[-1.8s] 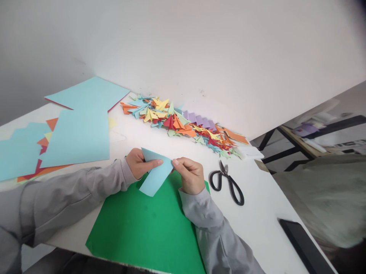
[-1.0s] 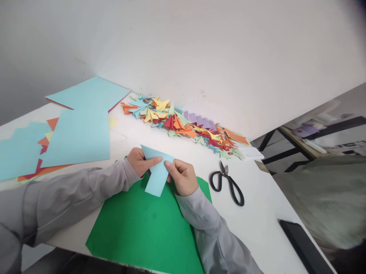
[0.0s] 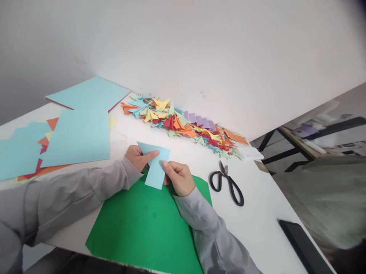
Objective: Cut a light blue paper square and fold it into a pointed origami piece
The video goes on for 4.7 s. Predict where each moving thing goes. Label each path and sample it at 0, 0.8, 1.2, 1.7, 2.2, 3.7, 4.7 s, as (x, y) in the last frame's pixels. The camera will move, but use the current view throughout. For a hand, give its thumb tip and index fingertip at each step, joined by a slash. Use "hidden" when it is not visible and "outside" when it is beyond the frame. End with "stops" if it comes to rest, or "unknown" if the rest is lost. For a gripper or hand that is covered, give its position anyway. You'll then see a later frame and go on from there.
light blue folded paper piece: (157, 162) (157, 161) (156, 159) (155, 157) (160, 151) (167, 180) (182, 167)
left hand: (159, 153)/(156, 159) (157, 151)/(151, 160) (156, 149)/(150, 157) (155, 147)/(150, 154) (158, 149)/(154, 147) (163, 167)/(164, 171) (159, 158)/(156, 163)
right hand: (162, 161)/(165, 179) (155, 168)/(165, 184) (155, 168)/(163, 183) (153, 172)/(165, 179) (172, 158)/(176, 166) (177, 163)/(182, 169) (191, 155)/(196, 162)

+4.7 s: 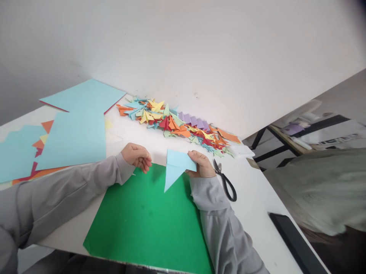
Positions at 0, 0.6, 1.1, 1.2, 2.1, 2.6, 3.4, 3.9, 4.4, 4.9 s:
light blue folded paper piece: (176, 165) (150, 175) (152, 176) (151, 173) (147, 176) (154, 176) (160, 170) (158, 169) (164, 151) (164, 151)
left hand: (154, 157)/(151, 161) (157, 163)/(156, 165) (157, 161)/(155, 163) (156, 161)/(154, 162) (157, 166)/(158, 165) (155, 163)/(155, 163) (155, 157)/(154, 157) (158, 163)/(161, 156) (160, 161)/(157, 159) (158, 151)/(155, 160)
right hand: (185, 153)/(189, 160) (159, 168)/(161, 169) (168, 171)/(170, 172) (173, 171)/(174, 172) (157, 168)/(160, 171) (165, 167)/(167, 170) (179, 154)/(186, 169) (175, 155)/(179, 170) (159, 169)/(162, 169) (158, 168)/(162, 168)

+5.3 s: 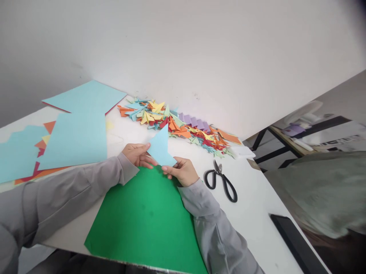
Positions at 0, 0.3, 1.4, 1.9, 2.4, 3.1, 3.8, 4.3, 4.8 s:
light blue folded paper piece: (161, 148) (160, 138) (160, 174) (159, 173) (160, 171) (167, 158) (165, 157) (168, 156) (171, 152)
left hand: (153, 145)/(153, 153) (153, 144)/(154, 149) (159, 160)/(159, 160) (156, 156)/(156, 162) (161, 164)/(157, 161) (159, 165)/(148, 156) (158, 168)/(150, 159) (159, 168)/(150, 155) (160, 162)/(148, 154)
right hand: (161, 169)/(165, 168) (170, 156)/(168, 163) (155, 178)/(154, 175) (154, 177)/(155, 177) (158, 177)/(157, 175) (157, 166)/(162, 171) (158, 170)/(162, 173) (165, 168)/(167, 173) (170, 165)/(176, 170)

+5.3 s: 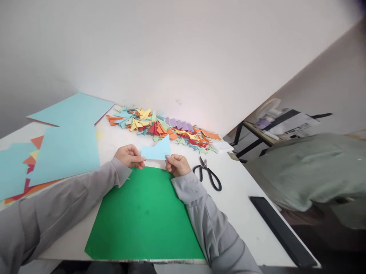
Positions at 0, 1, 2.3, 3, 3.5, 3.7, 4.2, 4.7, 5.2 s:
light blue folded paper piece: (157, 151) (164, 141) (151, 149) (146, 138) (142, 135) (142, 136) (144, 136) (145, 137) (148, 137)
black-handled scissors: (205, 169) (205, 169) (203, 166) (183, 141) (170, 151) (166, 153) (164, 153) stops
left hand: (148, 159)/(136, 154) (162, 150)/(156, 150) (156, 138)/(156, 138) (152, 137)/(152, 132) (144, 132)/(147, 129) (145, 133)/(147, 129) (150, 135)/(147, 128) (152, 139)/(150, 130) (157, 144)/(154, 141)
right hand: (166, 156)/(168, 163) (168, 148)/(163, 158) (200, 172)/(207, 169) (196, 145)/(180, 144) (190, 149)/(163, 147) (182, 149)/(155, 149) (178, 150)/(154, 151) (176, 150)/(155, 151) (171, 149)/(153, 152)

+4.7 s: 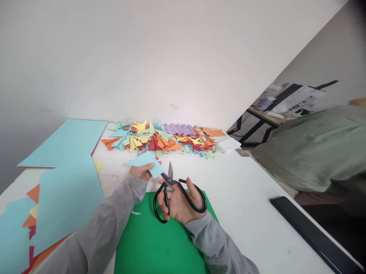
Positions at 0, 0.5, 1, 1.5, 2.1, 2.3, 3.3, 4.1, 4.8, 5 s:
left hand: (155, 163)/(151, 151) (161, 168)/(157, 165) (162, 168)/(161, 165) (162, 169)/(162, 169) (161, 168)/(161, 170) (161, 168)/(162, 170) (161, 169)/(165, 171) (161, 170)/(167, 174) (162, 169)/(166, 170) (161, 168)/(165, 170)
right hand: (184, 176)/(162, 181) (179, 176)/(159, 181) (180, 175)/(164, 171) (181, 174)/(164, 172) (184, 173)/(164, 176) (184, 173)/(163, 176) (187, 173)/(163, 177) (189, 173)/(164, 181) (186, 174)/(163, 176) (188, 174)/(163, 174)

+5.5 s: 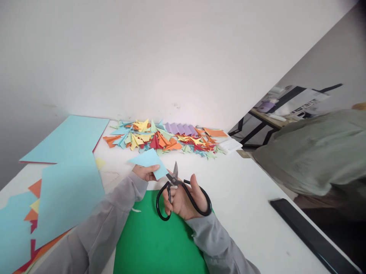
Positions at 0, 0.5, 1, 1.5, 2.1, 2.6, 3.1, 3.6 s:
light blue folded paper piece: (150, 161) (152, 162) (152, 162) (153, 162) (153, 163) (149, 160) (149, 159) (156, 167)
left hand: (161, 166)/(165, 168) (163, 168)/(166, 170) (162, 167)/(165, 170) (163, 169)/(164, 172) (163, 169)/(164, 172) (160, 165)/(158, 169) (159, 163)/(155, 168) (164, 175)/(169, 174)
right hand: (191, 173)/(163, 173) (187, 174)/(163, 173) (189, 172)/(164, 169) (187, 174)/(162, 181) (188, 173)/(162, 174) (195, 172)/(167, 173) (190, 174)/(165, 170) (189, 173)/(164, 171)

